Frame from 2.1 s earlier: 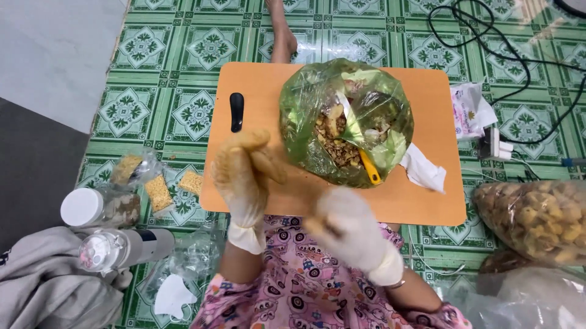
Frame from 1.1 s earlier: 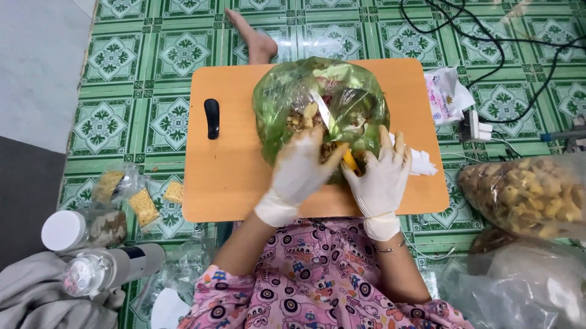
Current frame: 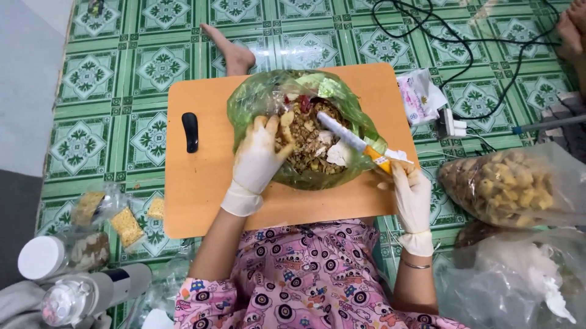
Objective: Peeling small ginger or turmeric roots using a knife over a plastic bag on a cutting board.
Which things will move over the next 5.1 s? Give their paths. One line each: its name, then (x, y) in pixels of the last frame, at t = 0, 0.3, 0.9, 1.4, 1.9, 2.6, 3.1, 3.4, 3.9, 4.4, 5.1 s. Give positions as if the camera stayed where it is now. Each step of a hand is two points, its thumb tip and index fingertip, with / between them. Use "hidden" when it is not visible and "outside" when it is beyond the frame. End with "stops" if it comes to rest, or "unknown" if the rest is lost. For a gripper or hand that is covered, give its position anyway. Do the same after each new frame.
yellow-handled knife: (357, 144) (412, 151) (381, 156) (329, 136) (313, 158) (315, 160) (316, 159) (319, 161) stops
small ginger root: (287, 125) (289, 123) (287, 130) (281, 133) stops
green plastic bag of peelings: (303, 128) (291, 132) stops
left hand: (291, 146)/(275, 122) (293, 148)/(279, 111) (291, 148)/(286, 111) (294, 156)/(278, 116) (297, 164)/(278, 115) (297, 160)/(281, 116) (297, 161)/(280, 119) (300, 166)/(282, 118) (301, 164)/(283, 119) (302, 161)/(283, 122) (298, 154)/(279, 117)
right hand: (397, 163)/(387, 160) (426, 168)/(415, 166) (370, 196)/(369, 169) (344, 146)/(340, 153) (322, 164)/(336, 164) (322, 167)/(338, 169) (321, 166)/(337, 168) (326, 167)/(338, 168) (328, 165)/(342, 169) (325, 167)/(343, 168) (326, 170)/(343, 174)

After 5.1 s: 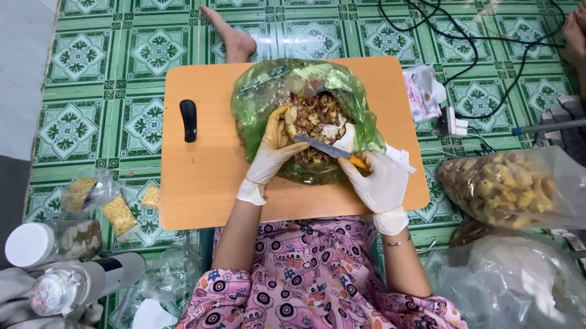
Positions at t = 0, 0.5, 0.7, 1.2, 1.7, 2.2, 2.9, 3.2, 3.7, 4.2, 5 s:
right hand: (339, 162)/(356, 167) (339, 164)/(356, 169) (338, 163)/(355, 168) (338, 165)/(354, 167) (338, 166)/(353, 169) (336, 167)/(350, 168) (333, 167)/(345, 167) (334, 166)/(346, 167) (332, 168)/(345, 167) (334, 168)/(348, 165) (339, 165)/(353, 164)

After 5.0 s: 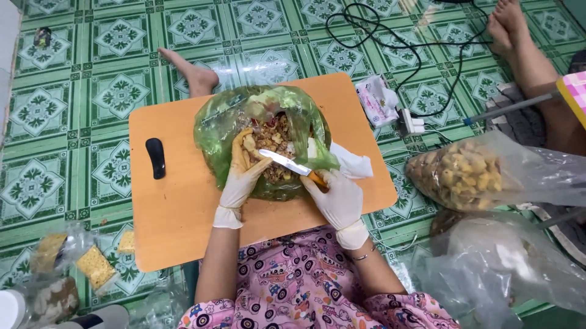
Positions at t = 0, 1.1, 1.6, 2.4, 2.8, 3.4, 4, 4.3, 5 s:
yellow-handled knife: (299, 169) (298, 169) (298, 168) (297, 167) (304, 158) (291, 171) (288, 173) stops
small ginger root: (250, 147) (250, 146) (250, 147) (249, 146) (249, 149) (247, 157) stops
left hand: (274, 160)/(251, 131) (279, 159)/(254, 124) (277, 160)/(255, 128) (275, 162)/(253, 129) (266, 161)/(249, 132) (240, 152)/(248, 136) (269, 177)/(251, 141) (267, 179)/(252, 147) (271, 183)/(254, 147)

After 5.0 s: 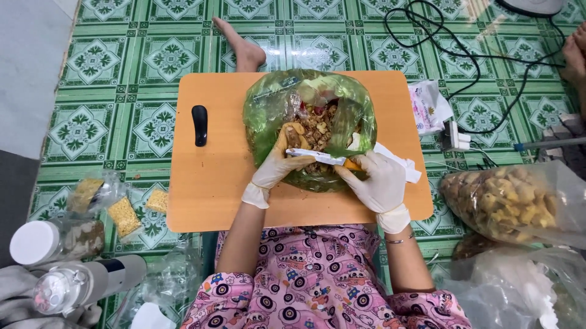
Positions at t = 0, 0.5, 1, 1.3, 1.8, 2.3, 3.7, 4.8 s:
left hand: (310, 169)/(300, 131) (312, 163)/(302, 134) (309, 164)/(303, 135) (313, 165)/(300, 138) (317, 167)/(305, 143) (318, 166)/(306, 146) (315, 160)/(303, 145) (303, 147)/(305, 122)

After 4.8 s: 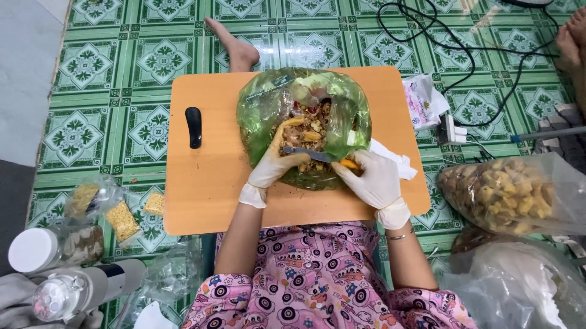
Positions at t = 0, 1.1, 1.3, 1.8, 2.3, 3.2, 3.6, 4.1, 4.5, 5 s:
yellow-handled knife: (328, 158) (327, 163) (322, 159) (320, 156) (319, 159) (316, 160) (314, 156) stops
left hand: (297, 146)/(299, 120) (310, 161)/(304, 128) (311, 162)/(306, 132) (306, 162)/(300, 126) (309, 159)/(308, 136) (301, 160)/(307, 134) (303, 157)/(303, 137) (305, 167)/(301, 134) (308, 162)/(303, 130) (310, 158)/(306, 134)
right hand: (335, 167)/(352, 170) (338, 170)/(345, 169) (330, 166)/(336, 164) (324, 166)/(328, 166) (324, 167)/(326, 166) (320, 167)/(320, 169) (318, 166)/(319, 166) (317, 165)/(319, 166) (316, 166)/(317, 166) (316, 163)/(316, 159)

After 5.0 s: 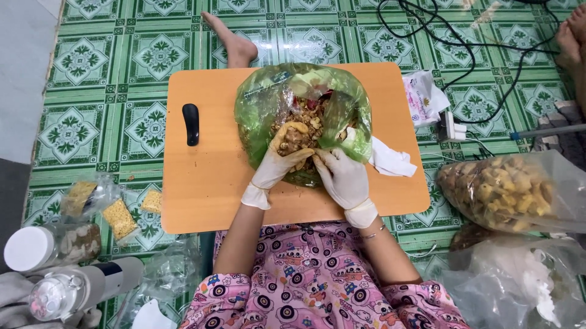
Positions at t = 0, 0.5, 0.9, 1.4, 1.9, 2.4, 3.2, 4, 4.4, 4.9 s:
small ginger root: (294, 138) (294, 144) (297, 142) (298, 142) (298, 142) (295, 148) stops
left hand: (310, 154)/(306, 130) (309, 157)/(305, 138) (314, 161)/(312, 129) (310, 158)/(307, 136) (311, 155)/(309, 135) (310, 150)/(307, 150) (307, 149)/(306, 145) (308, 154)/(311, 147) stops
right hand: (316, 159)/(316, 155) (318, 159)/(318, 154) (317, 161)/(320, 160) (320, 158)/(321, 154) (317, 157)/(318, 156) (324, 148)/(323, 142) (321, 152)/(323, 150) (325, 157)/(327, 146) (326, 156)/(326, 146) (326, 159)/(328, 151)

